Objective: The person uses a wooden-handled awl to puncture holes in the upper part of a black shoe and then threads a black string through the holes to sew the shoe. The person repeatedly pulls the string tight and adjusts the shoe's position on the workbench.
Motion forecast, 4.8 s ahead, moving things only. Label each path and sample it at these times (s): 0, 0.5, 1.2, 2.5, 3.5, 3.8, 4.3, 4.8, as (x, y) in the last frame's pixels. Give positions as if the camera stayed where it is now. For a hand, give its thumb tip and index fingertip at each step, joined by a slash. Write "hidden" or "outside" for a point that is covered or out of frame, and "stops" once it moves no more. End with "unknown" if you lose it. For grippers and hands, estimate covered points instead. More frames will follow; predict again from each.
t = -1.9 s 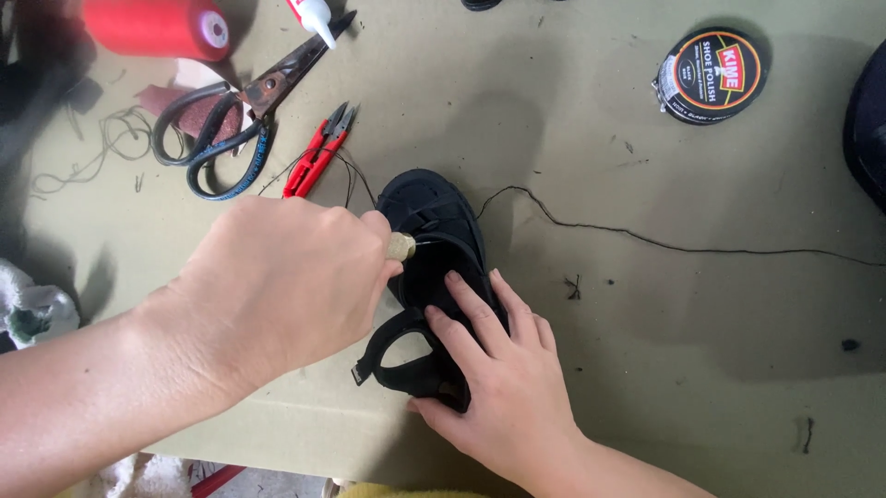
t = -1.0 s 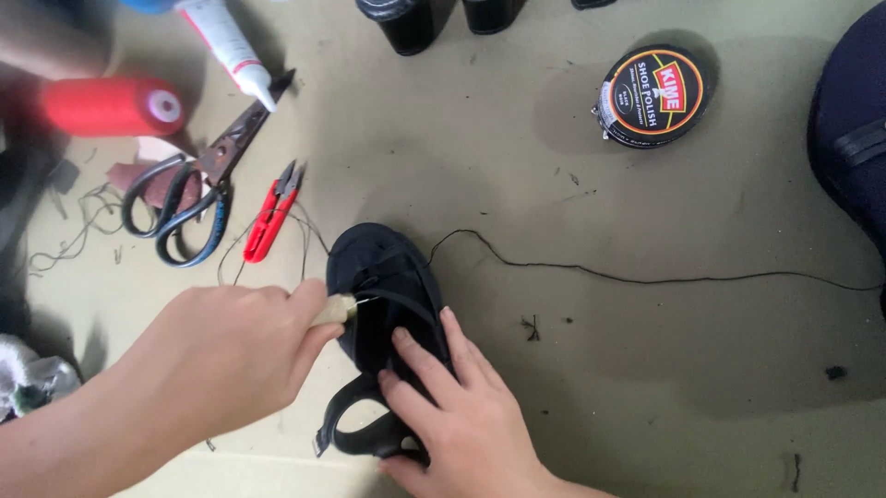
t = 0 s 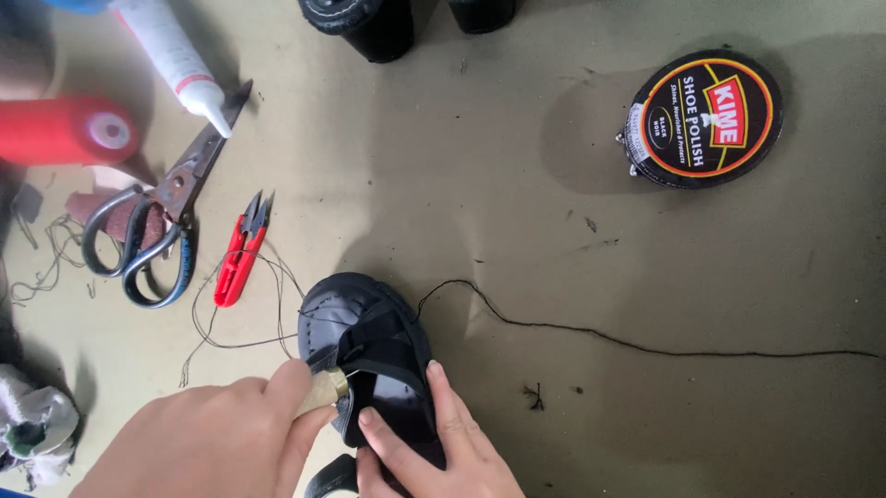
black sandal: (371, 380) (373, 378) (335, 423) (365, 385) (365, 390) (350, 406) (341, 416) (340, 416)
wooden-handled awl: (323, 389) (324, 389) (266, 429) (313, 396) (302, 397) (278, 418) (274, 420) (281, 424)
left hand: (321, 414)/(276, 417) (326, 404)/(290, 418) (276, 452)/(237, 460) (312, 417)/(286, 401) (299, 413)/(296, 431) (284, 443)/(275, 404) (268, 422)/(278, 451) (273, 436)/(281, 447)
right hand: (375, 454)/(363, 425) (378, 444)/(367, 411) outside outside/(370, 466) (376, 488)/(372, 465) outside outside outside

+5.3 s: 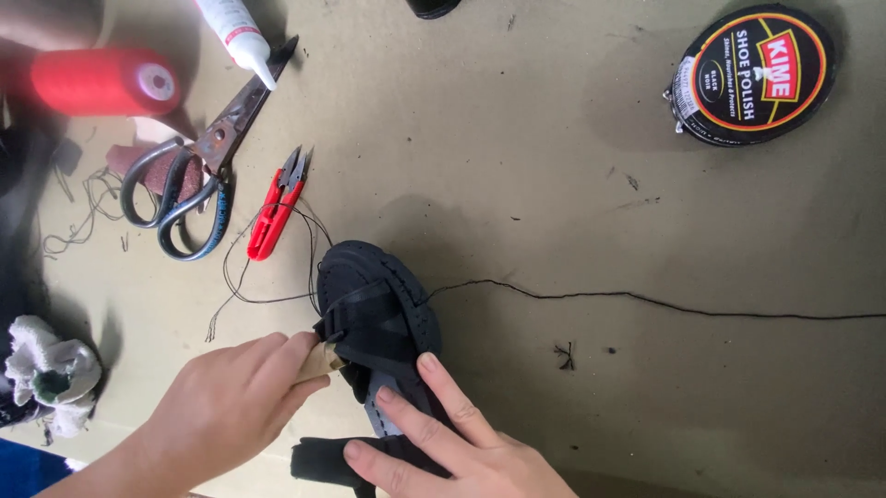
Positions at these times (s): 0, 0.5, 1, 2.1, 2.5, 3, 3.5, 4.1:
black sandal: (383, 353) (398, 346) (400, 344) (391, 350) (392, 354) (397, 354) stops
wooden-handled awl: (320, 361) (342, 341) (348, 343) (336, 346) (334, 349) (350, 348) (356, 345) (363, 343)
left hand: (321, 383)/(308, 351) (340, 351)/(306, 379) (343, 367)/(307, 357) (321, 371)/(354, 306) (313, 363)/(354, 307) (345, 380)/(355, 305) (345, 380)/(345, 316) (351, 373)/(337, 343)
right hand: outside/(354, 451) (407, 447)/(378, 417) (398, 464)/(382, 418) (409, 463)/(387, 405) (412, 471)/(388, 411) (415, 479)/(390, 411) stops

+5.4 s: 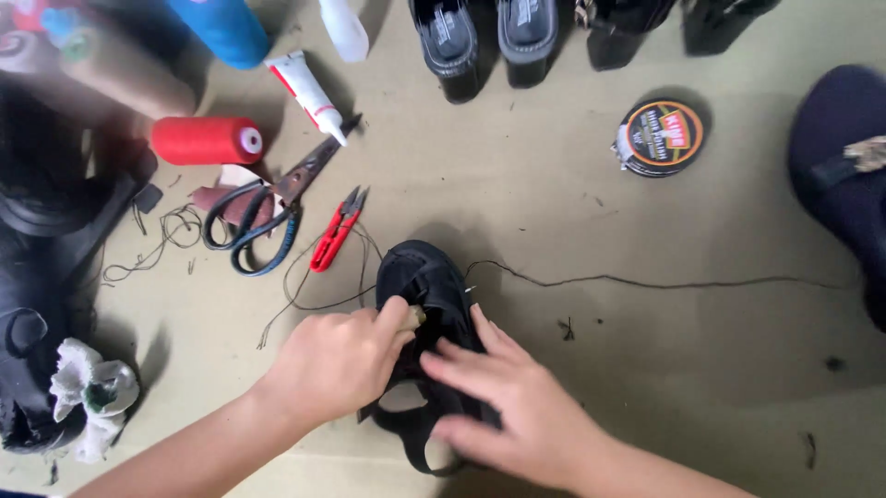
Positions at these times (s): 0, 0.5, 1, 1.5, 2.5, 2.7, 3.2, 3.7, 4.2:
black sandal: (432, 332) (433, 360) (410, 369) (429, 354) stops
wooden-handled awl: (413, 318) (371, 343) (356, 348) (369, 330) (374, 326) stops
long black sewing thread: (604, 277) (662, 267) (557, 281) (570, 287) (493, 234) (508, 205) (493, 244) (480, 271) (466, 278)
left hand: (402, 335)/(384, 327) (373, 364)/(381, 329) (351, 370)/(366, 331) (367, 351)/(374, 318) (375, 344)/(377, 315) stops
right hand: (443, 426)/(426, 360) (464, 319)/(454, 284) (506, 330)/(499, 338) (540, 336)/(528, 343) (440, 224)/(446, 238) (486, 195)/(490, 210) (474, 256)/(475, 256) (452, 307)/(449, 290) (445, 317)/(449, 275)

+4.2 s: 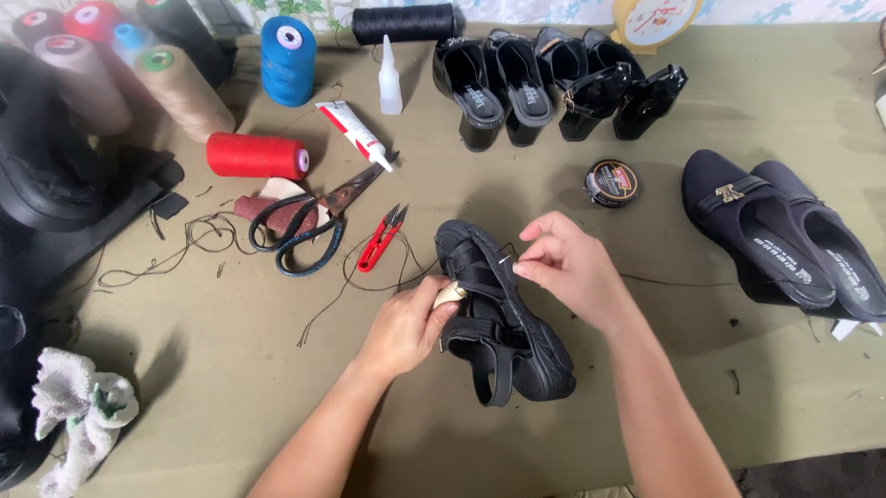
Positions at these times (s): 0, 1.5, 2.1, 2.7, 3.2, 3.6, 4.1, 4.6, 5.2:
black sandal: (498, 311) (492, 293) (494, 294) (492, 291) (496, 295) (496, 294) (492, 296) stops
long black sewing thread: (518, 257) (646, 286) stops
left hand: (454, 305)/(449, 287) (467, 310)/(461, 297) (460, 306)/(457, 301) (469, 312)/(448, 302) (462, 313)/(470, 324) (469, 322)/(456, 310) (470, 324)/(454, 312) (462, 328)/(451, 321) (460, 329)/(450, 318)
right hand: (523, 268)/(524, 241) (514, 298)/(513, 261) (503, 289)/(512, 255) (506, 280)/(511, 250) stops

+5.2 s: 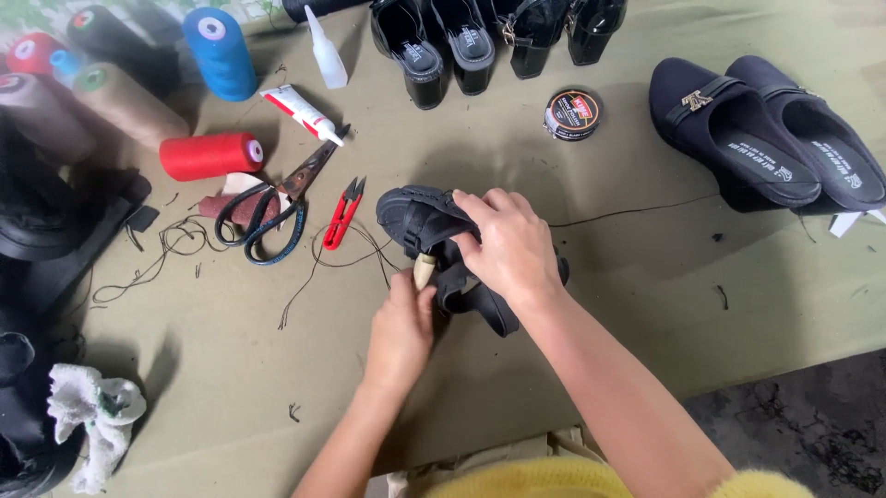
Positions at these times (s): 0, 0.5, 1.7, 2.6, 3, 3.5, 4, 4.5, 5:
black sandal: (451, 252) (451, 251) (451, 251) (450, 255) (449, 254) (448, 254) (457, 247) (470, 259) (468, 259)
wooden-handled awl: (424, 270) (426, 271) (423, 278) (424, 283) (420, 287) (421, 287) (419, 304) (419, 317) (421, 322)
left hand: (431, 288)/(422, 280) (424, 286)/(432, 288) (433, 293)/(427, 287) (424, 297)/(430, 292) (415, 294)/(431, 291) (412, 297)/(431, 295) (426, 320)/(428, 316) (422, 331)/(423, 332) (426, 339)/(423, 339)
right hand: (467, 236)/(459, 199) (467, 234)/(459, 199) (465, 236)/(456, 201) (467, 237)/(457, 204) (465, 241)/(454, 204) (465, 241)/(454, 206) (463, 220)/(479, 155) (466, 240)/(497, 159) (461, 245)/(494, 163)

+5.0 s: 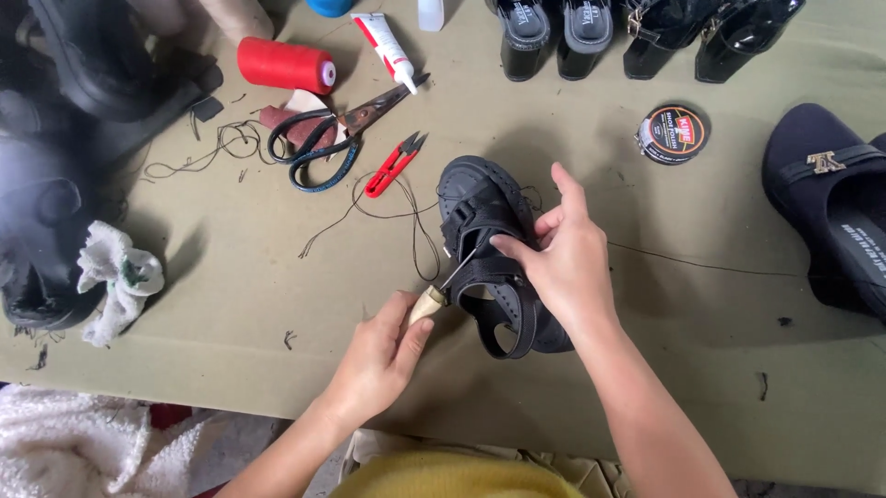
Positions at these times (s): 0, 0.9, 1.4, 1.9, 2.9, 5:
black sandal: (496, 257) (470, 254) (483, 250) (500, 243) (505, 222) (443, 214)
wooden-handled awl: (428, 303) (426, 298) (370, 270) (442, 195) (452, 191) (372, 149)
left hand: (425, 322)/(424, 320) (423, 317)/(426, 310) (391, 282)/(382, 278) (453, 206)/(446, 201) (458, 206)/(458, 200) (390, 154)/(405, 145)
right hand: (493, 241)/(559, 166) (489, 230)/(503, 213) (508, 216)/(517, 222) (513, 220)/(500, 213) (498, 206)/(502, 212) outside

